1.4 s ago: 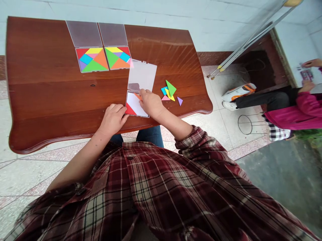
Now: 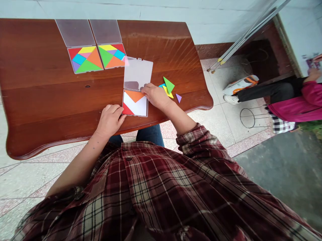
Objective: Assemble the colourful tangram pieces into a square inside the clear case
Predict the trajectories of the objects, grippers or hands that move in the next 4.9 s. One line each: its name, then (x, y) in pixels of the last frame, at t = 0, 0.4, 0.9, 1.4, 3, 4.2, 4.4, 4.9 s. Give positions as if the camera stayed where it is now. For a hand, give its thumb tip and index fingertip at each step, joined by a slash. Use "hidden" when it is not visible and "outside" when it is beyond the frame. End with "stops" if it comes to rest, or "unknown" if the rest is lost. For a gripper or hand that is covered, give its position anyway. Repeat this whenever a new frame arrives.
large green triangle piece: (169, 85) (169, 85) (169, 85) (169, 85) hidden (148, 104) (147, 110) (143, 106)
right hand: (147, 93)/(142, 94) (134, 100)/(134, 95) (135, 100)/(136, 95) (142, 95)/(142, 91) unknown

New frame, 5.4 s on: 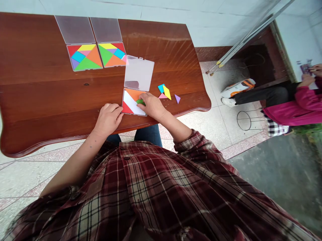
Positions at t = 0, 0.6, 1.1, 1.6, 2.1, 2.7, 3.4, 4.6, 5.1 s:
yellow parallelogram piece: (167, 92) (167, 92) (166, 88) (167, 89) (161, 88) (130, 96) (127, 98) (127, 98) (129, 95)
right hand: (140, 105)/(138, 101) (134, 100)/(134, 95) (165, 90)/(165, 87) (165, 93)/(167, 90) (161, 94)/(162, 90) (130, 101)/(131, 95) (133, 103)/(130, 96) (131, 101)/(129, 97) (134, 100)/(130, 94)

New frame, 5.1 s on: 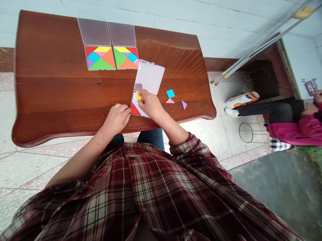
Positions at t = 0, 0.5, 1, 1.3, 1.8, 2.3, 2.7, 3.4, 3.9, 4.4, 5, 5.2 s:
blue square piece: (171, 94) (171, 94) (171, 94) (171, 94) (171, 94) (171, 94) (171, 94) (171, 92) (175, 90) (145, 108) (143, 109) (142, 110)
right hand: (142, 101)/(138, 96) (136, 103)/(133, 103) (146, 104)/(141, 100) (141, 107)/(138, 101) (139, 105)/(136, 98) (149, 96)/(145, 92) (184, 96)/(180, 94) (167, 93)/(166, 90) (176, 84)/(176, 89) (145, 106)/(144, 104) (147, 110)/(142, 104) (146, 114)/(139, 107)

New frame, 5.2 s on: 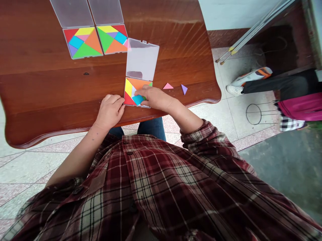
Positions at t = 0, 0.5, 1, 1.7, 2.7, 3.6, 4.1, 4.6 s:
small pink triangle piece: (168, 86) (168, 86) (168, 86) (166, 85) (166, 85) (149, 82) (134, 91) hidden
right hand: (143, 104)/(134, 97) (142, 103)/(134, 99) (144, 99)/(136, 93) (166, 88)/(164, 85) (166, 86)/(166, 86) (151, 85)/(150, 87) (138, 92)/(132, 83) unknown

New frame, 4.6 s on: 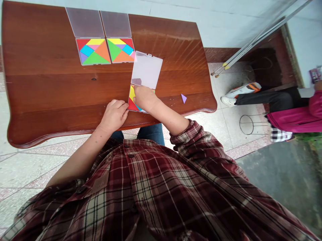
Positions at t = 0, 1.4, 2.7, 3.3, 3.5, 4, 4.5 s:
small purple triangle piece: (184, 98) (184, 98) (181, 96) (181, 97) (182, 96) (185, 96) (147, 107)
left hand: (128, 110)/(130, 108) (127, 110)/(129, 109) (145, 115)/(143, 113) (135, 111)/(134, 108) (130, 108)/(130, 105) (127, 108)/(129, 105) (126, 108)/(129, 106)

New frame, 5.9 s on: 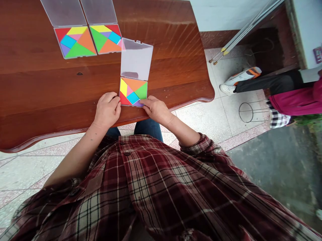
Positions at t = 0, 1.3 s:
right hand: (145, 106)/(139, 104) (145, 102)/(142, 96)

